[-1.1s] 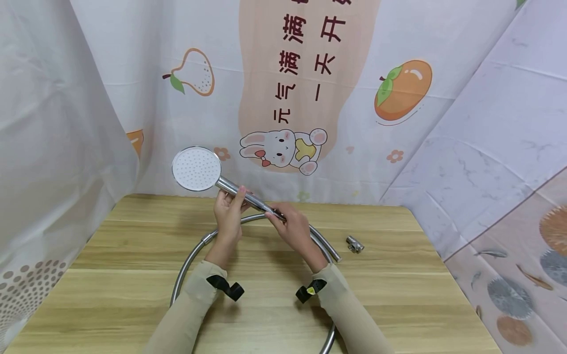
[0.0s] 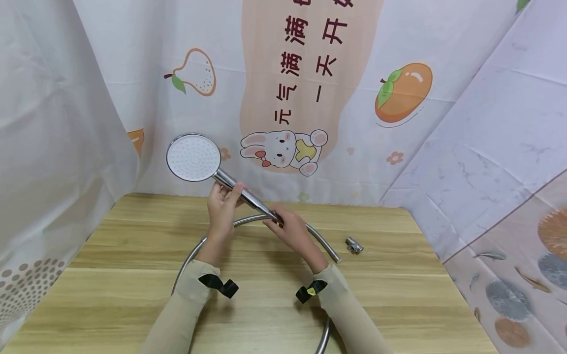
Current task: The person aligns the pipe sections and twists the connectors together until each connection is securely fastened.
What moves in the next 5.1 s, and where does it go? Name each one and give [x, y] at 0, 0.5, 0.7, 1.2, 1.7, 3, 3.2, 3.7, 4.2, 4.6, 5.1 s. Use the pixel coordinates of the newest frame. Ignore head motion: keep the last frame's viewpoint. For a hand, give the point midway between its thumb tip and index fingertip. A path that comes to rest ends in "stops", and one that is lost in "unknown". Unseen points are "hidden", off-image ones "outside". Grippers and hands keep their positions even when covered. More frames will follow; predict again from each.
chrome shower head: [206, 165] [154, 149] [136, 144] [132, 128] [141, 126] [294, 149] [294, 156] [284, 177] [271, 188] [265, 194] [263, 194]
flexible metal shower hose: [200, 244] [201, 246] [197, 247] [197, 252] [198, 251] [198, 254] [199, 252] [172, 323] [176, 315] [175, 306] [174, 308]
left hand: [233, 182] [190, 165] [178, 163] [178, 150] [188, 148] [315, 175] [315, 181] [245, 226] [224, 230] [218, 226] [217, 225]
right hand: [263, 219] [272, 233] [282, 240] [293, 247] [296, 246] [318, 206] [320, 203] [321, 212] [311, 215] [306, 213] [304, 212]

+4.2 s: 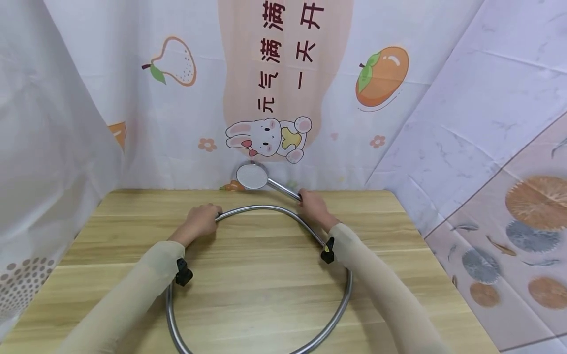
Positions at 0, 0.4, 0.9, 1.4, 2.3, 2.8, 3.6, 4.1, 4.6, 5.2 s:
chrome shower head: [258, 178] [253, 184] [250, 184] [251, 183] [251, 184] [246, 178] stops
flexible metal shower hose: [169, 305] [168, 297] [167, 299] [167, 300] [168, 303] [181, 237] stops
left hand: [213, 222] [207, 218] [206, 217] [206, 216] [213, 214] [250, 207] [304, 230] [310, 237] [310, 239] [311, 227]
right hand: [298, 202] [294, 201] [292, 200] [290, 202] [294, 200] [317, 206] [333, 220] [335, 224] [339, 231] [339, 231]

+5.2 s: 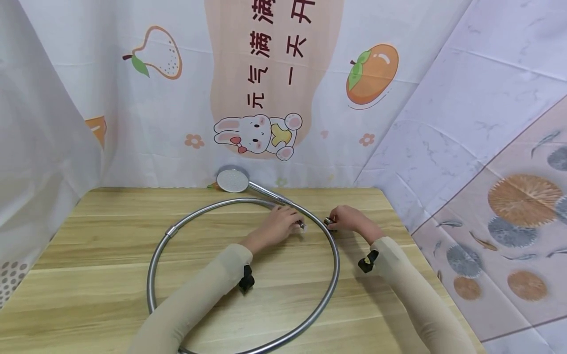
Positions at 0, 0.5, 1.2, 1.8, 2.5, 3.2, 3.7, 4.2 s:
flexible metal shower hose: [166, 238] [158, 242] [141, 252] [140, 253] [144, 251] stops
small metal angle valve: [330, 222] [329, 221] [326, 213] [307, 192] [302, 185] [300, 185] [301, 176] [300, 179]
left hand: [301, 226] [292, 210] [274, 189] [273, 178] [276, 178] [278, 181] stops
right hand: [329, 229] [330, 229] [323, 220] [301, 195] [296, 187] [294, 187] [296, 179] [298, 181]

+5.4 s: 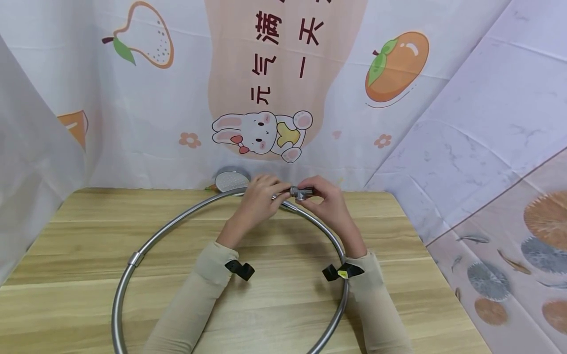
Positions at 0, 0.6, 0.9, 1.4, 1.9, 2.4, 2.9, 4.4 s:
right hand: [296, 195] [299, 192] [304, 190] [303, 188] [302, 181] [301, 186] [303, 189] [299, 192]

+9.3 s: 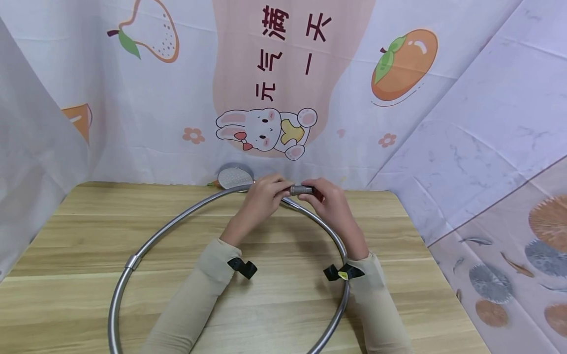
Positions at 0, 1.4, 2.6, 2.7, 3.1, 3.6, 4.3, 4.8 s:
right hand: [299, 191] [298, 195] [298, 191] [298, 191] [298, 188] [299, 194] [297, 196] [304, 201]

